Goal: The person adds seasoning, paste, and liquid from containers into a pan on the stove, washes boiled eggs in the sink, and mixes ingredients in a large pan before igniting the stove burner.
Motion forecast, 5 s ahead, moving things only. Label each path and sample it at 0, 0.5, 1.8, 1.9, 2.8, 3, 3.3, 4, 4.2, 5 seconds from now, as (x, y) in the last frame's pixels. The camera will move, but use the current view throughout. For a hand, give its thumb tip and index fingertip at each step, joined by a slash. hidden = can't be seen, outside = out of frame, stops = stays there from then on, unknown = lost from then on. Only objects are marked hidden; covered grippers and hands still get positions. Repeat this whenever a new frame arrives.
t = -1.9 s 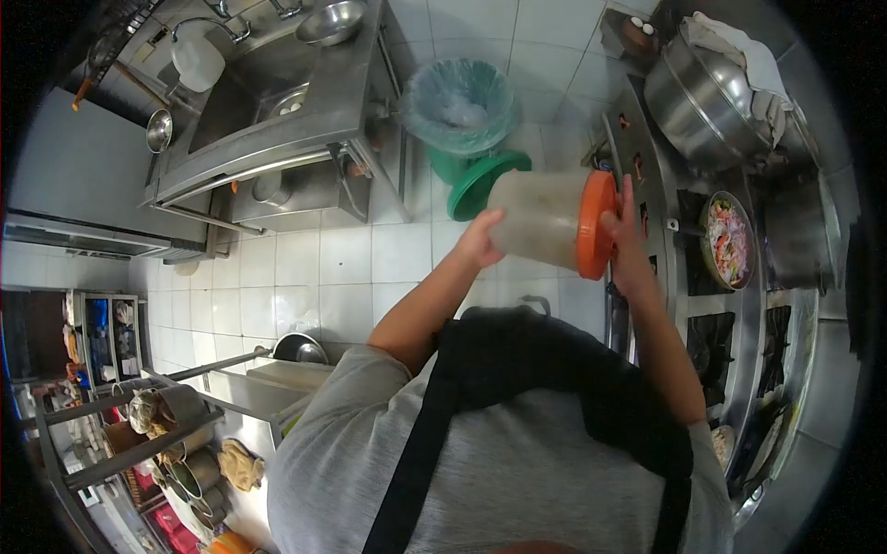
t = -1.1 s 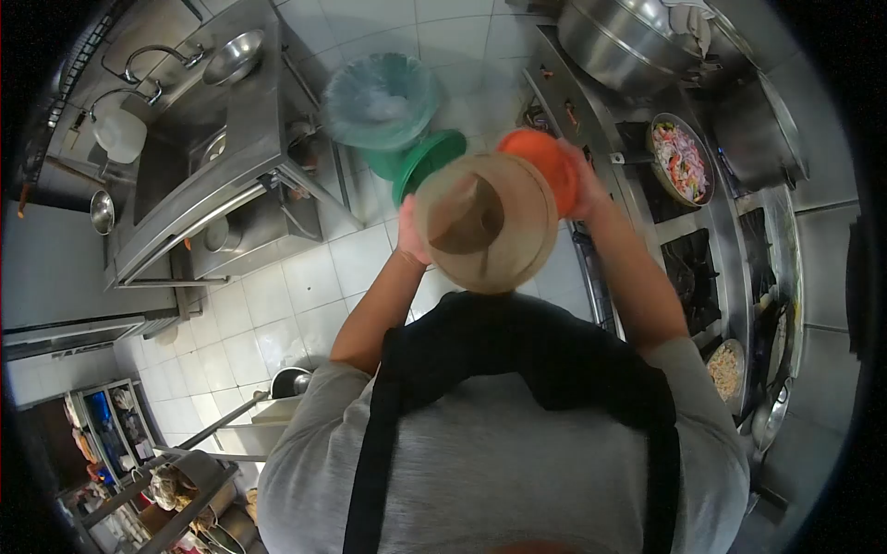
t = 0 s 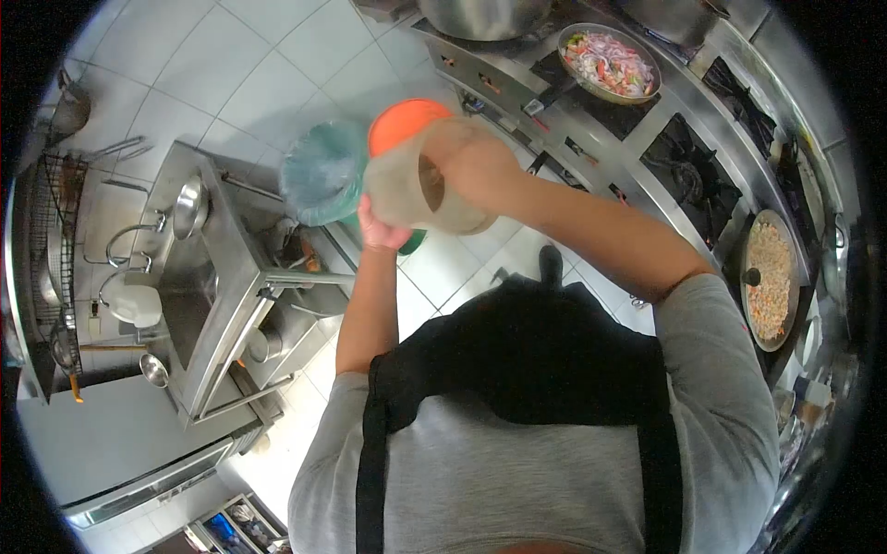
translucent plastic seasoning container: (423, 183) (452, 94) (445, 124) (444, 125) (449, 119) (456, 109) (487, 109) (480, 114) (471, 119) (491, 177)
round orange lid: (405, 126) (445, 37) (425, 74) (424, 76) (428, 69) (434, 56) (476, 47) (459, 63) (451, 70) (530, 129)
small metal seasoning spoon: (461, 173) (471, 88) (639, 47) (651, 54) (630, 43) (604, 50) (518, 84) (614, 32) (613, 31) (495, 189)
left hand: (359, 195)/(391, 166) (391, 109)/(415, 91) unknown
right hand: (443, 170)/(433, 154) (505, 86)/(499, 88) (656, 50)/(657, 55) (666, 57)/(666, 62) (639, 45)/(639, 46) (628, 25)/(627, 26) (544, 83)/(536, 83) (632, 37)/(630, 38) (627, 33)/(629, 34) (565, 126)/(565, 109)

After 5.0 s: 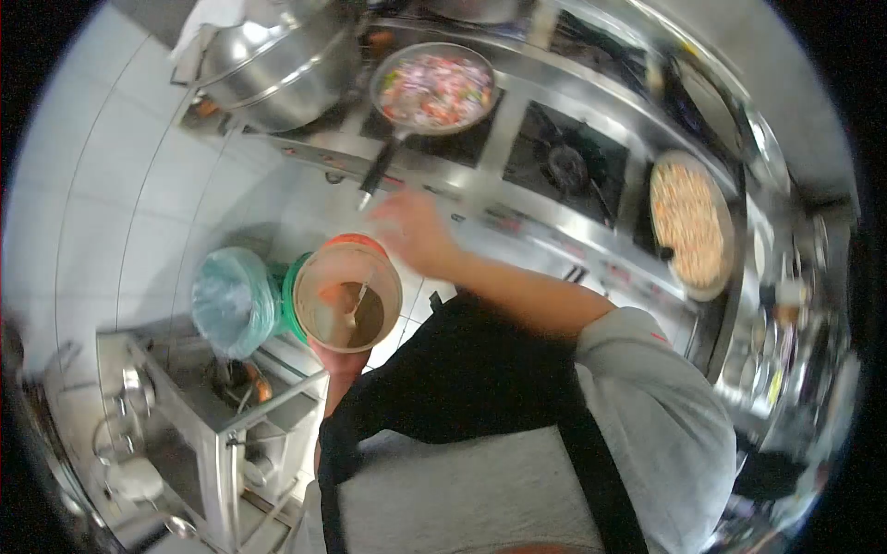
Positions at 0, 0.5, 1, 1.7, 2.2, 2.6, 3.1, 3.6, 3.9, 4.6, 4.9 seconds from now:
translucent plastic seasoning container: (346, 298) (521, 364) (646, 479) (713, 508) (717, 523) outside outside outside outside hidden hidden
round orange lid: (352, 249) (614, 387) outside outside (720, 547) outside outside outside outside hidden hidden
small metal seasoning spoon: (355, 307) (520, 364) hidden hidden hidden hidden hidden hidden hidden hidden hidden
left hand: (317, 316)/(338, 294) (471, 346)/(512, 349) (665, 477)/(663, 475) (726, 510)/(714, 514) (730, 508)/(717, 519) (730, 468)/(720, 465) (721, 490)/(717, 480) (715, 499)/(713, 489) (708, 505)/(706, 497) (625, 539)/(615, 537) (580, 543)/(569, 541)
right hand: (377, 240)/(371, 218) (604, 377)/(607, 363) (634, 536)/(678, 520) (695, 547)/(724, 541) (718, 547)/(716, 545) outside outside outside (669, 537)/(666, 534) (620, 508)/(620, 505) (587, 499)/(585, 494)

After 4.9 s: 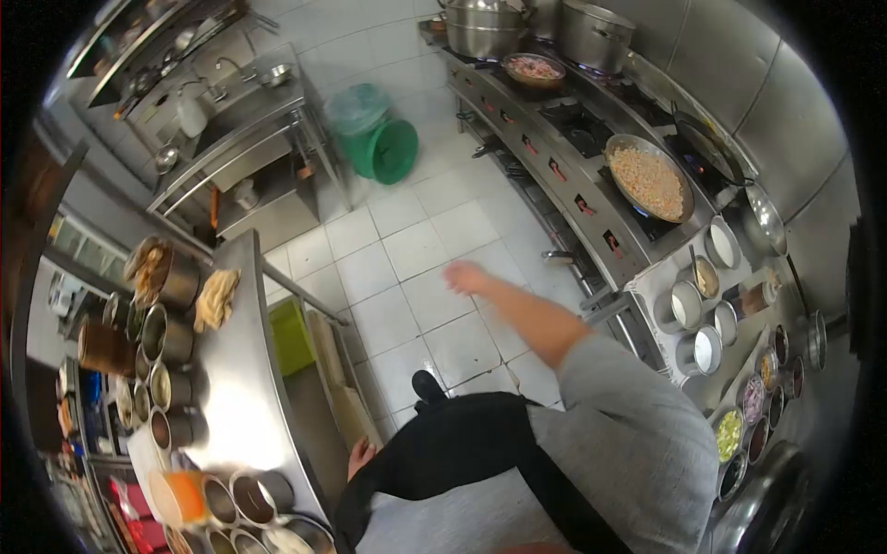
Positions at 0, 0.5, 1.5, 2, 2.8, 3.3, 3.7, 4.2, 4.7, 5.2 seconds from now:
left hand: (373, 445)/(365, 438) (310, 245)/(308, 233) (203, 196)/(204, 197) (190, 180)/(191, 182) (220, 85)/(226, 87) (229, 92)/(233, 94) (236, 99)/(237, 99) (212, 103)/(212, 103) (193, 74)/(196, 76) (171, 174)/(171, 175)
right hand: (444, 275)/(445, 280) (536, 341)/(539, 348) (250, 71)/(252, 74) (245, 72)/(249, 69) (221, 87)/(222, 93) (231, 85)/(227, 90) (225, 99)/(226, 101) (253, 74)/(254, 73) (230, 69)/(232, 72) (200, 115)/(201, 111)

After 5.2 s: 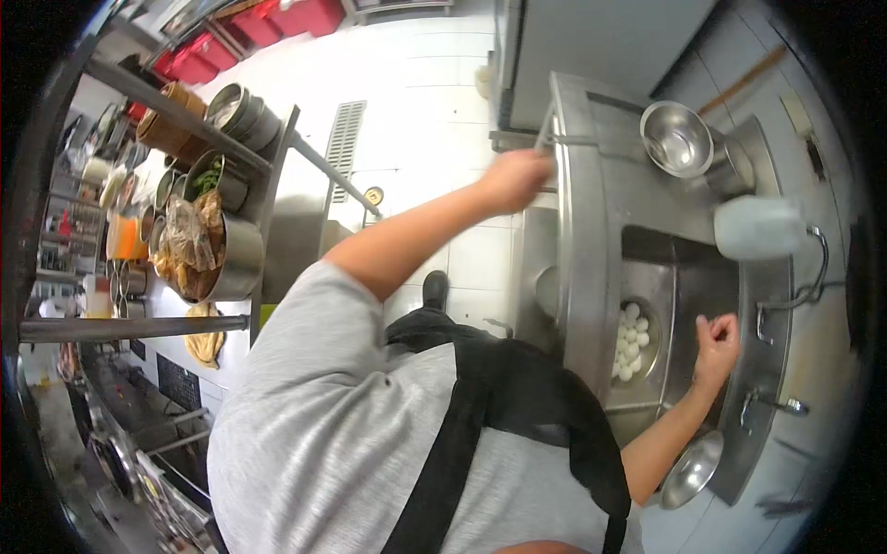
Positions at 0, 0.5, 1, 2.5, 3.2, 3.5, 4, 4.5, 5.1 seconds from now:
large clear jug with yellow handle: hidden hidden hidden hidden hidden (217, 197) (217, 121) (253, 49) (332, 17)
yellow bottle cap: hidden hidden hidden hidden hidden (208, 202) (215, 130) (249, 52) (336, 11)
left hand: (533, 193)/(535, 189) (360, 127)/(358, 128) (356, 63)/(353, 64) (264, 124)/(262, 135) (279, 125)/(275, 141) (273, 127)/(268, 142) (227, 101)/(220, 112) (251, 46)/(246, 55) (330, 2)/(340, 2)
right hand: (694, 322)/(704, 332) (468, 28)/(465, 22) (419, 46)/(417, 42) (255, 116)/(251, 121) (215, 221)/(208, 229) (208, 204)/(207, 205) (220, 126)/(211, 136) (258, 51)/(242, 63) (345, 16)/(334, 23)

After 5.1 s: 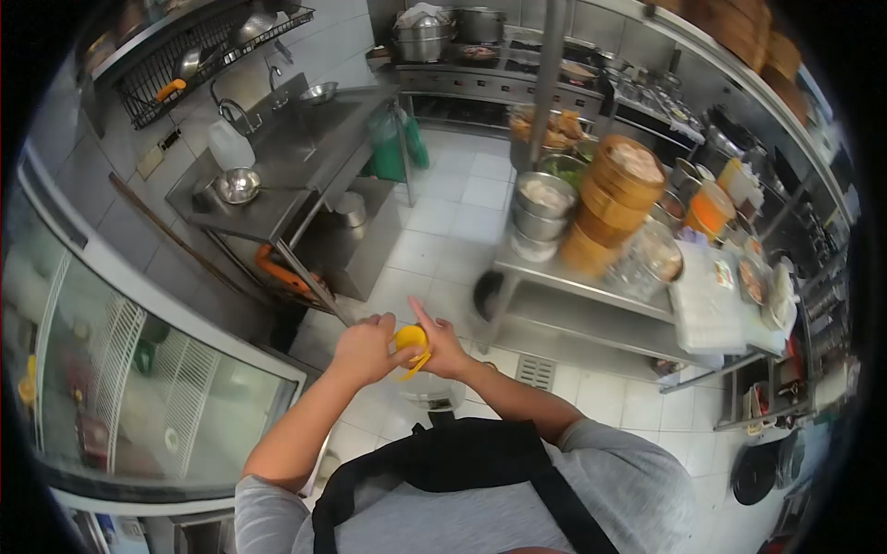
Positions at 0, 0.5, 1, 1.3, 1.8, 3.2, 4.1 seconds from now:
large clear jug with yellow handle: (430, 388) (371, 256) (400, 165) (435, 113) (487, 93) (656, 165) hidden
yellow bottle cap: (410, 341) (351, 201) (397, 108) (429, 80) (487, 174) stops
left hand: (411, 354)/(394, 332) (348, 207)/(348, 188) (388, 100)/(390, 100) (419, 76)/(424, 79) (420, 85)/(423, 90) (451, 116)/(447, 120) (502, 138)/(500, 138)
right hand: (406, 365)/(414, 300) (346, 226)/(352, 180) (392, 131)/(410, 103) (426, 93)/(439, 74) (488, 73)/(498, 67) (672, 126)/(687, 126) (518, 126)/(526, 135)

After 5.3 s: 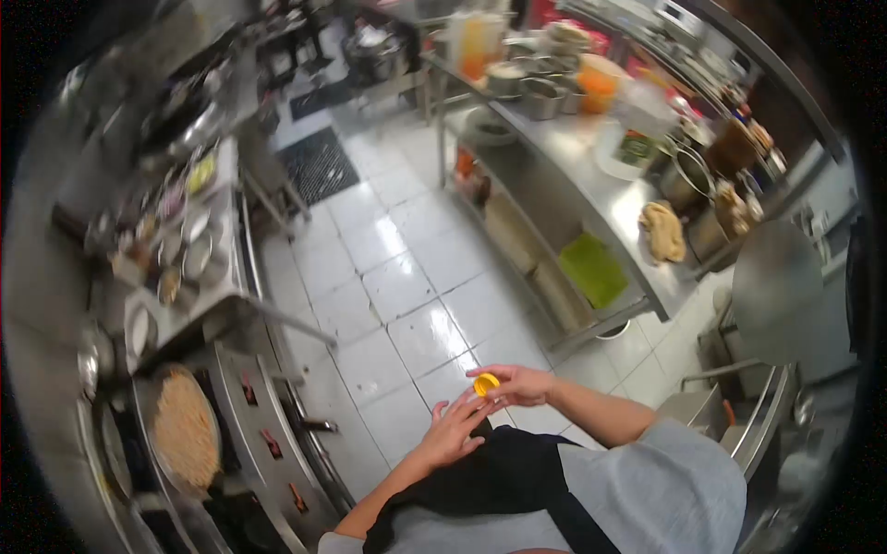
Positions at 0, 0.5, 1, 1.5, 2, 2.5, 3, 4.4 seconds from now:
yellow bottle cap: (485, 384) (666, 66) hidden hidden hidden hidden hidden hidden
steel bowl of yellow seasoning: (173, 288) (173, 288) (173, 288) (173, 288) (173, 288) (174, 290) (161, 308) (302, 484)
long metal spoon: hidden hidden hidden (166, 252) (158, 258) (151, 264) (137, 268) (249, 456)
left hand: (479, 442)/(490, 405) (368, 384)/(356, 346) (327, 288)/(314, 251) (316, 295)/(303, 289) (192, 326)/(195, 330) (171, 302)/(176, 306) (166, 319)/(172, 320) (332, 494)/(342, 492)
right hand: (488, 394)/(470, 375) (658, 65)/(661, 53) (658, 73)/(665, 68) (346, 95)/(342, 98) (163, 282)/(155, 281) (146, 251)/(146, 253) (130, 250)/(133, 256) (213, 429)/(220, 434)

